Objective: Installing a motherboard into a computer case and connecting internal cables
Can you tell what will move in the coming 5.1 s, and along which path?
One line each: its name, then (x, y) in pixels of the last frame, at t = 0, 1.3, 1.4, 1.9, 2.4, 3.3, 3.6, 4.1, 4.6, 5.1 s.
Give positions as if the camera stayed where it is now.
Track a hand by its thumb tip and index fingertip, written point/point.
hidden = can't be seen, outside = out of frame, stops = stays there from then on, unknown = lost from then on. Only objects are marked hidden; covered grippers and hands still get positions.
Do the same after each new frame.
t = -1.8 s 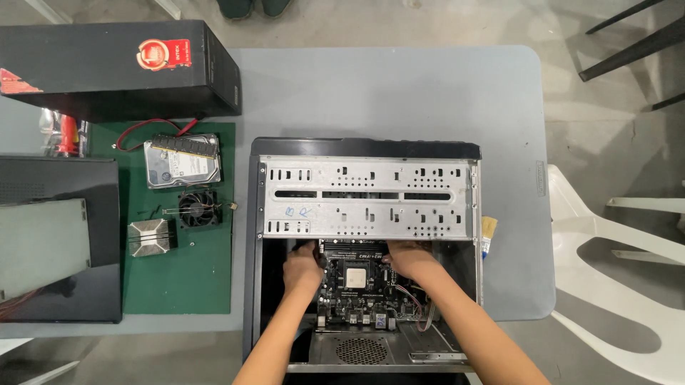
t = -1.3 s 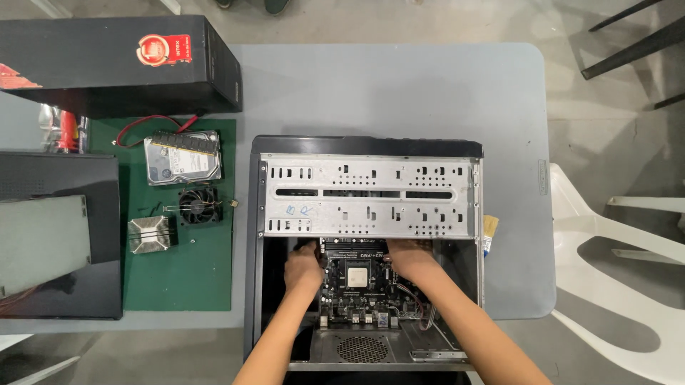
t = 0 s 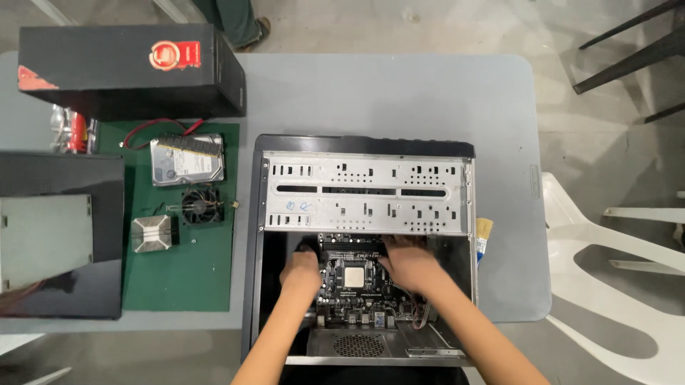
bundle of multicolored internal cables: (414, 306) (397, 288) (410, 310) (410, 310) (410, 310) (421, 295) (430, 294) (422, 299) (412, 301) (412, 301)
left hand: (314, 281)/(308, 273) (334, 323)/(357, 330) (336, 321)/(358, 329) (342, 334)/(332, 339) (332, 328)/(326, 332) (334, 326)/(329, 328) (370, 335)/(357, 327) (331, 291)/(334, 292) (317, 240)/(310, 236) (314, 244)/(318, 245)
right hand: (377, 263)/(382, 246) (400, 289)/(389, 295) (394, 274)/(385, 257) (374, 249)/(376, 229) (371, 249)/(373, 229) (436, 298)/(422, 288) (438, 294)/(432, 295) (408, 310)/(424, 302) (409, 256)/(416, 251) (406, 248)/(417, 239)

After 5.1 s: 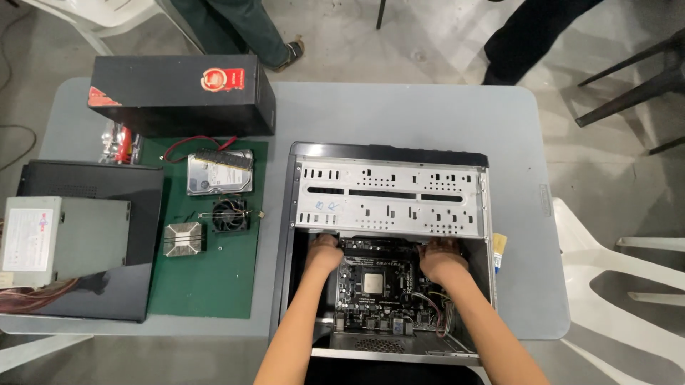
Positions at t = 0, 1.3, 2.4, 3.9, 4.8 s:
left hand: (334, 251)/(337, 254) (340, 260)/(340, 256) (339, 259)/(340, 252) (337, 252)/(346, 245) (344, 260)/(352, 241)
right hand: (424, 251)/(434, 245) (417, 250)/(429, 243) (419, 261)/(414, 256) (409, 268)/(401, 242) (453, 303)/(436, 303)

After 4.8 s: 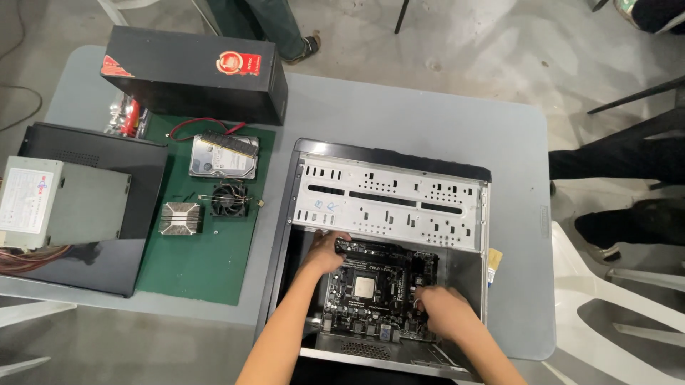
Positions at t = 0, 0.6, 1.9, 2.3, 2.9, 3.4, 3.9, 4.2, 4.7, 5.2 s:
bundle of multicolored internal cables: (425, 305) (445, 314) (445, 319) (457, 309) (445, 314) (432, 313) (433, 307) (418, 307) stops
left hand: (339, 259)/(350, 241) (330, 267)/(349, 239) (348, 269)/(346, 238) (434, 308)/(450, 287) (443, 299)/(447, 298) (456, 290)/(447, 291) (441, 309)/(443, 289) (419, 303)/(431, 284) (426, 311)/(417, 285) (400, 293)/(408, 290)
right hand: (444, 315)/(426, 312) (475, 321)/(459, 323) (471, 319)/(461, 323) (484, 307)/(459, 289) (466, 326)/(443, 308) (423, 349)/(407, 338) (455, 329)/(449, 304) (444, 324)/(433, 297) (443, 299)/(437, 302) (434, 329)/(426, 322)

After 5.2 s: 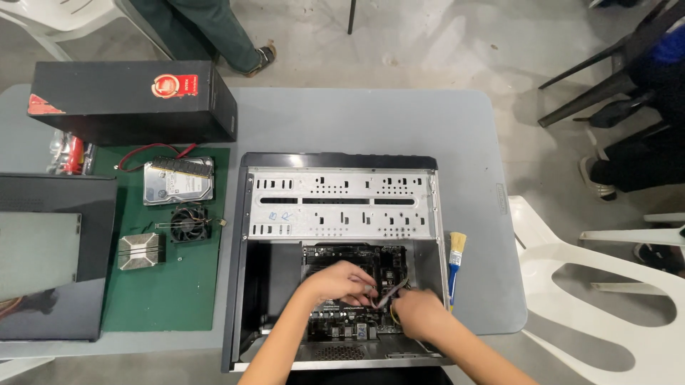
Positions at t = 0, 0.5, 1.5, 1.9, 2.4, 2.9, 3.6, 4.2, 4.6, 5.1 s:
bundle of multicolored internal cables: (389, 295) (382, 274) (389, 283) (388, 274) (377, 281) (403, 297) (405, 297) (384, 299) (382, 294) (371, 293)
left hand: (366, 289)/(375, 285) (364, 258)/(377, 263) (368, 270)/(377, 266) (359, 260)/(372, 253) (353, 253)/(358, 252) (402, 302)/(377, 307) (404, 302)/(391, 294) (404, 282)/(402, 297) (370, 267)/(380, 263) (369, 287)/(376, 281)
right hand: (407, 319)/(399, 313) (398, 312)/(386, 318) (409, 287)/(400, 279) (375, 330)/(380, 314) (429, 276)/(428, 282) (421, 284)/(425, 300) (431, 305)/(428, 313) (399, 291)/(391, 285) (433, 268)/(424, 269) (377, 304)/(368, 292)

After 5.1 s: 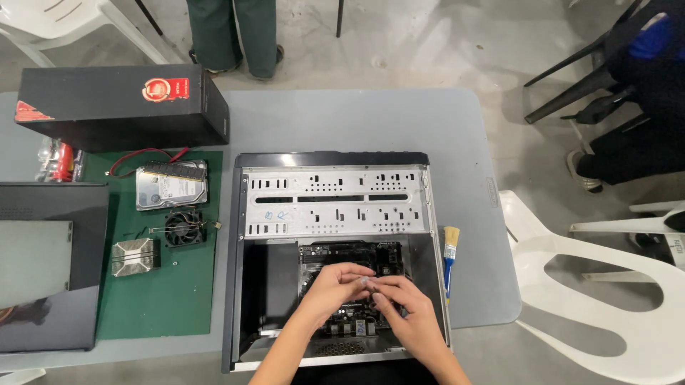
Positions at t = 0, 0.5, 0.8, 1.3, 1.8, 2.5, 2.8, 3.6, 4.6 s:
bundle of multicolored internal cables: (370, 286) (378, 293) (377, 285) (370, 272) stops
left hand: (368, 280)/(374, 275) (381, 293)/(384, 287) (372, 282)/(375, 279) (343, 251)/(342, 246) stops
right hand: (376, 296)/(367, 285) (377, 298)/(379, 297) (380, 296)/(384, 280) (410, 296)/(405, 297) (408, 287)/(405, 288) (416, 298)/(402, 287) (411, 293)/(400, 285) (406, 289)/(404, 291) (403, 286)/(400, 290)

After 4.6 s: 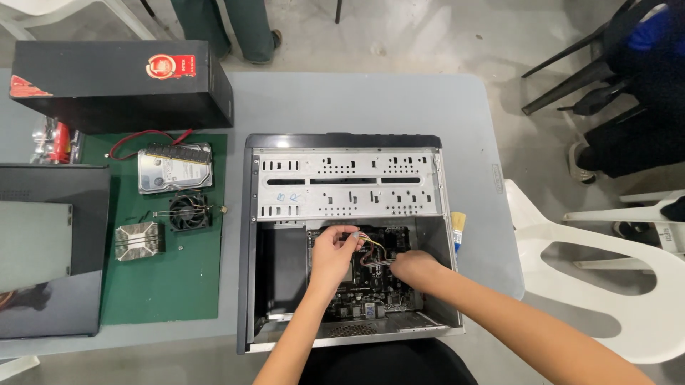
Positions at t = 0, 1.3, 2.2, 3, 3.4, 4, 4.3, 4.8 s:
right hand: (408, 270)/(406, 274) (405, 269)/(402, 278) (413, 275)/(414, 282) (414, 286)/(412, 289) (421, 293)/(410, 289) (416, 289)/(410, 287) (415, 289)/(412, 288) (411, 283)/(411, 289)

